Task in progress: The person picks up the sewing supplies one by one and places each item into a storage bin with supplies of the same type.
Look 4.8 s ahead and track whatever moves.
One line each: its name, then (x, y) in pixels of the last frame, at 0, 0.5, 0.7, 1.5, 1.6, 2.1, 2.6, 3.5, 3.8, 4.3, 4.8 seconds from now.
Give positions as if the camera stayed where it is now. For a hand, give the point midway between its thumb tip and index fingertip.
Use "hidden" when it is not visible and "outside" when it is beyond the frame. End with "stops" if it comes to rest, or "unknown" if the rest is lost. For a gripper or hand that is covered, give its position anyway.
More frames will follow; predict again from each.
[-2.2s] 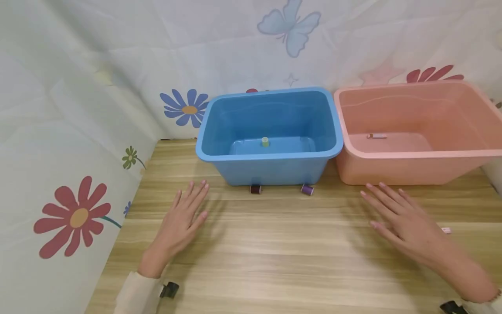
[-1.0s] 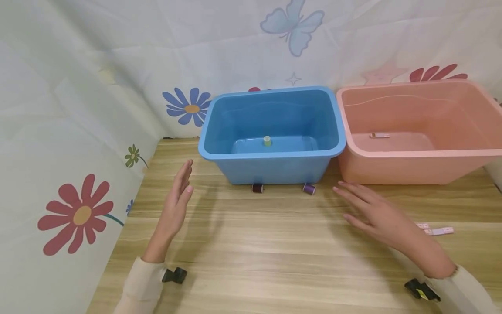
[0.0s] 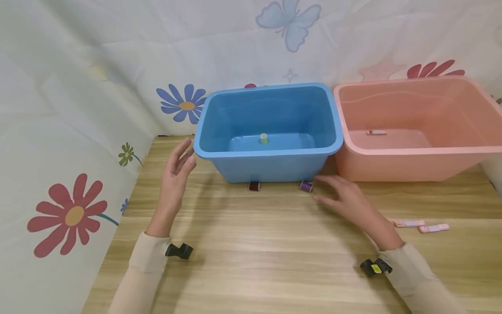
left hand: (189, 149) (189, 136) (193, 136) stops
right hand: (309, 186) (305, 184) (304, 185) (298, 190) (297, 190) (297, 188) (296, 186) (296, 187) (298, 186) (304, 181) (305, 180)

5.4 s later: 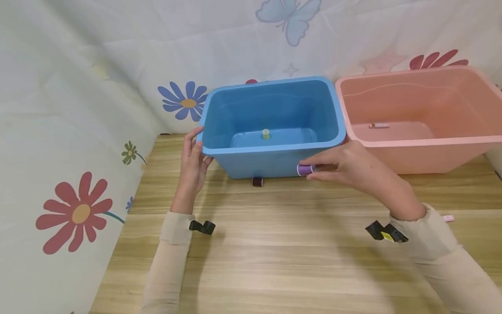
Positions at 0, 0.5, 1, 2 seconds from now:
purple thread spool: (305, 170) (303, 165) (311, 155) (289, 109)
right hand: (300, 173) (297, 171) (304, 161) (281, 115)

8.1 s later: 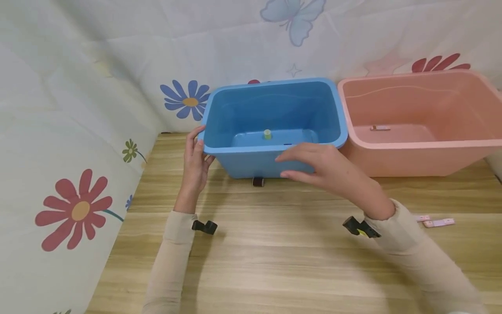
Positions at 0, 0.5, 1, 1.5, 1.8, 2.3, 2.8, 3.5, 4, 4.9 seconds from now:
dark maroon thread spool: (258, 181) (258, 181) (258, 181) (258, 181) (258, 181) (258, 183) (256, 188) (257, 192) (264, 187) (272, 183)
right hand: (275, 170) (273, 181) (269, 188) (266, 188) (266, 187) (255, 184) (251, 187) (252, 191) (259, 187) (268, 185)

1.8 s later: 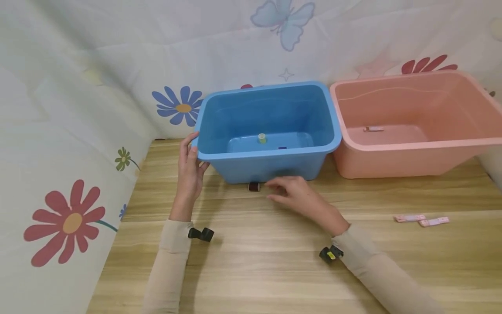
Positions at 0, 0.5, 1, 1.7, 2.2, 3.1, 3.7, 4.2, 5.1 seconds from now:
dark maroon thread spool: (254, 187) (254, 187) (252, 192) (253, 196) (260, 191) (268, 187) (269, 185) (267, 182) (272, 171)
right hand: (262, 191) (251, 189) (247, 192) (249, 195) (255, 191) (264, 189) (265, 185) (264, 184) (268, 173)

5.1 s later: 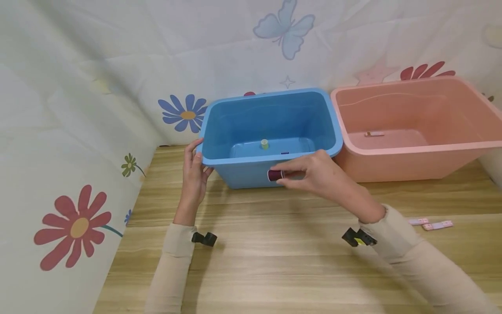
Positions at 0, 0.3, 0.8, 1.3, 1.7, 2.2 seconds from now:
dark maroon thread spool: (275, 174) (278, 167) (281, 156) (288, 137) (280, 130) (266, 123)
right hand: (271, 177) (274, 170) (278, 158) (284, 140) (277, 134) (262, 128)

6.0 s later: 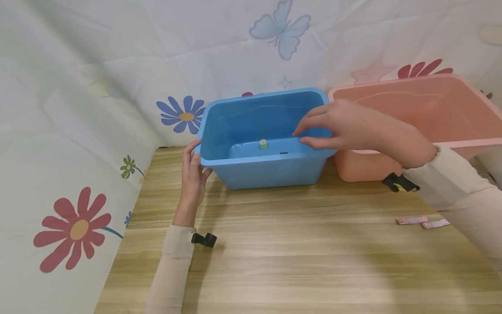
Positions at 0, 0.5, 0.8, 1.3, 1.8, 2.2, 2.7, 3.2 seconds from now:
small pink needle packet: (436, 223) (436, 223) (436, 223) (436, 223) (436, 223) (436, 223) (440, 219) (443, 215)
right hand: (295, 142) (323, 158) (341, 172) (379, 193) (408, 207) (417, 213) (426, 216) (433, 215)

